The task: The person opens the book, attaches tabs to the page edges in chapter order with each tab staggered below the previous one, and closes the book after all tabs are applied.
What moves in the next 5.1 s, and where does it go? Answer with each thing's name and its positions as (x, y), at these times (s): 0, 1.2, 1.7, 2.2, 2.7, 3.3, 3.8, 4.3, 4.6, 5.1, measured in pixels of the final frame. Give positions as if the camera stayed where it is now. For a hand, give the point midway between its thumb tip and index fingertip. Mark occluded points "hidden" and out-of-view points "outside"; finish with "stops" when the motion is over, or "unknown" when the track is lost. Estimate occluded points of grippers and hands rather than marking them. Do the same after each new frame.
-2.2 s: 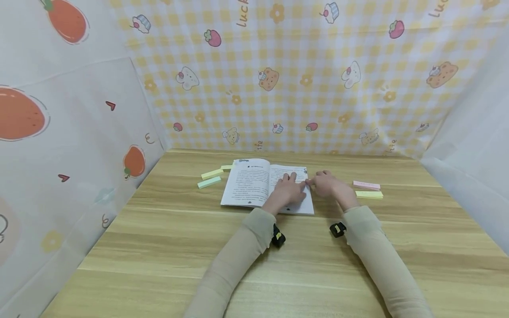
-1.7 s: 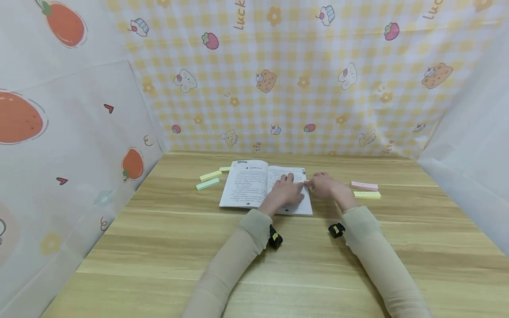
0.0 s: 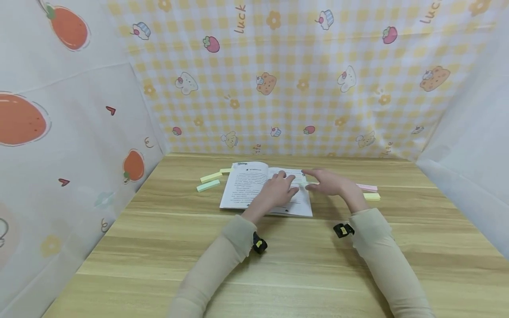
left hand: (294, 183) (274, 185) (263, 188) (257, 193) (251, 197) (251, 199) (251, 199) (253, 199) (255, 200) (261, 200)
right hand: (302, 179) (300, 190) (300, 198) (302, 207) (302, 209) (302, 208) (300, 208) (298, 208) (295, 208) (292, 208)

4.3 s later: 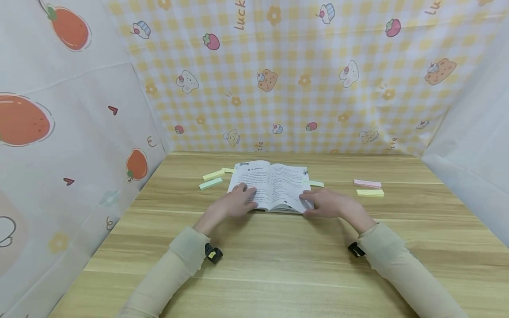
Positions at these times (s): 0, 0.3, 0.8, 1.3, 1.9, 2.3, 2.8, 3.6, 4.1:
pale green sticky tab: (315, 184) (314, 184) (313, 187) (311, 189) (310, 190) (310, 183) (311, 173) (306, 158) (302, 152)
left hand: (255, 197) (256, 197) (263, 198) (271, 196) (272, 196) (271, 194) (269, 193) (269, 190) (270, 187)
right hand: (300, 206) (297, 206) (294, 206) (290, 208) (287, 209) (293, 196) (299, 190) (287, 190) (279, 188)

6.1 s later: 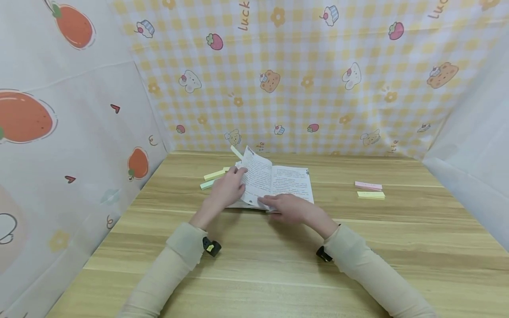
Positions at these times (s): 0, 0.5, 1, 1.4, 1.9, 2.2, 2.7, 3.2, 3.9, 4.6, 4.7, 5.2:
pale green sticky tab: (237, 153) (229, 164) (228, 170) (227, 175) stops
left hand: (242, 178) (239, 188) (238, 192) (250, 194) (248, 198) (248, 198) unknown
right hand: (261, 211) (261, 215) (261, 215) (261, 216) (262, 218) (262, 218) (267, 205) (279, 202) (294, 200) stops

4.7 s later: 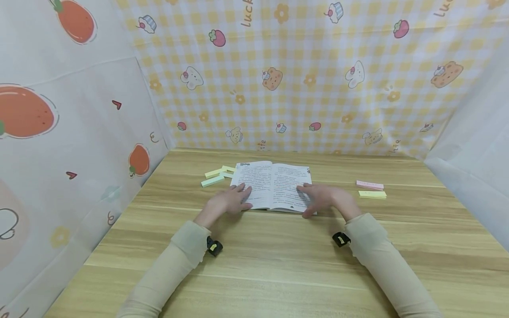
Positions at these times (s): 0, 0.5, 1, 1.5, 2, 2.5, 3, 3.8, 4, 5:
right hand: (298, 201) (296, 201) (293, 200) (290, 196) (289, 193) (286, 188) (282, 187) (275, 185) (276, 184) (280, 172)

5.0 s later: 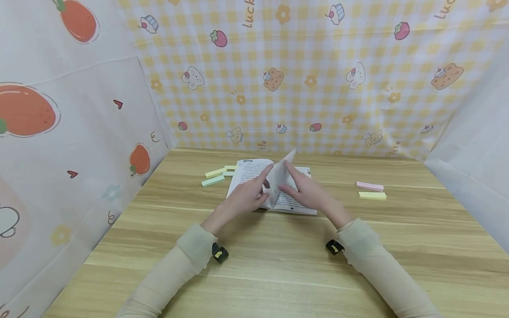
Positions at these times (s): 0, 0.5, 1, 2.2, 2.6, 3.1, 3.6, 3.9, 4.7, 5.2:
left hand: (268, 179) (265, 175) (262, 165) (245, 172) (243, 179) (243, 187) (251, 189) (250, 192) (247, 194) unknown
right hand: (280, 173) (272, 185) (266, 195) (263, 209) stops

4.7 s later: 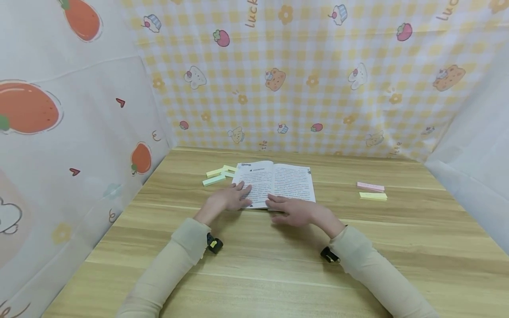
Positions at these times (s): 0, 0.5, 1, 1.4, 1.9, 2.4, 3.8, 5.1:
right hand: (266, 211) (270, 205) (269, 195) (269, 184) (267, 175) (266, 173) (265, 174) (262, 188)

